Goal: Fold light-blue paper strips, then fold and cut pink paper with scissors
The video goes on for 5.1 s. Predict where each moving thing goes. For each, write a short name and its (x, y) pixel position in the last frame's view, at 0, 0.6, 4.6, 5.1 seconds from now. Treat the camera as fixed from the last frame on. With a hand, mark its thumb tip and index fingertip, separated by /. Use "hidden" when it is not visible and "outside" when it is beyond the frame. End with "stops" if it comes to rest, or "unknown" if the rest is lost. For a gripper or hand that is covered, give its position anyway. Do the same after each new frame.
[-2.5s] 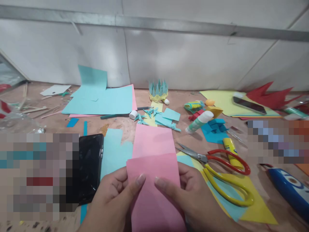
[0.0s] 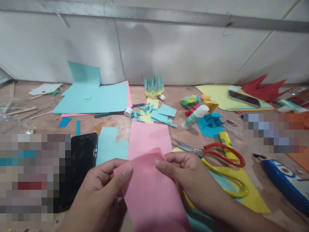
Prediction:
small pink paper sheet: (151, 192) (135, 208) (134, 146) (134, 146)
left hand: (137, 168)/(139, 168) (131, 163)/(116, 179) unknown
right hand: (154, 164)/(155, 173) (152, 185)/(159, 194) unknown

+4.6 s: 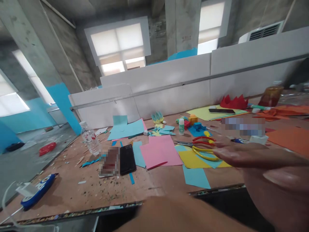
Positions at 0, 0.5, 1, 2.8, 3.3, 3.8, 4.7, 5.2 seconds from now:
small pink paper sheet: (154, 155) (154, 155) (155, 157) hidden (139, 137) (137, 132) (129, 134) (126, 134)
red and yellow scissors: (197, 147) (197, 147) (197, 147) (197, 147) (195, 144) (173, 130) (165, 158) (164, 157)

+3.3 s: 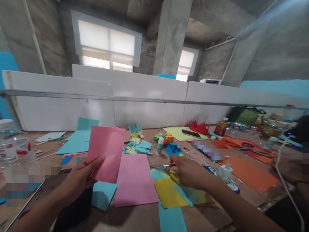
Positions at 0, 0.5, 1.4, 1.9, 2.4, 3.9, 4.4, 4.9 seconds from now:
small pink paper sheet: (106, 153) (106, 145) (92, 147) (88, 147) (91, 147) hidden (88, 146) (91, 148)
red and yellow scissors: (171, 169) (150, 152) (135, 191) (134, 189) (138, 182) (137, 185) (138, 183) (139, 182)
left hand: (106, 157)/(99, 169) (91, 157)/(93, 160) (99, 154)/(92, 169) (99, 155)/(91, 171) (102, 153)/(91, 166) unknown
right hand: (179, 170)/(172, 164) (154, 154)/(154, 150) (143, 183)/(128, 211) (142, 183)/(130, 210) (147, 171)/(133, 199) (144, 178)/(132, 205) (147, 173)/(134, 202) (148, 172)/(134, 202)

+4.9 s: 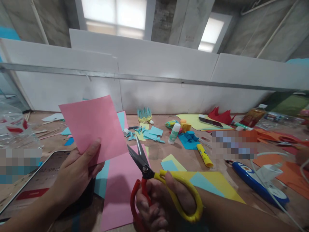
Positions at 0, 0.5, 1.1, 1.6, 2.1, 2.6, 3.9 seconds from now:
small pink paper sheet: (95, 131) (101, 133) (107, 137) (116, 154) (127, 174) (132, 167) (90, 129)
red and yellow scissors: (152, 180) (154, 180) (154, 178) (157, 161) (166, 154) (171, 152) (149, 182)
left hand: (108, 148)/(101, 149) (111, 144)/(107, 149) (110, 150)/(110, 153) unknown
right hand: (165, 168)/(145, 203) (168, 163)/(148, 204) (167, 161)/(149, 201) (158, 156)/(146, 171) (145, 167)/(154, 162) (151, 160)/(159, 156) (155, 180)/(143, 200)

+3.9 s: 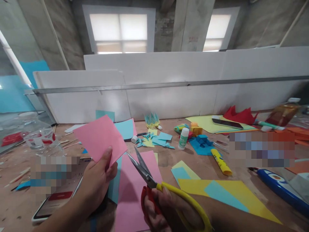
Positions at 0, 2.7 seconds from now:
small pink paper sheet: (101, 140) (128, 157)
red and yellow scissors: (155, 189) (192, 157)
left hand: (116, 149)/(109, 164) (133, 170)/(128, 185)
right hand: (161, 187)/(152, 208) (185, 164)/(186, 161)

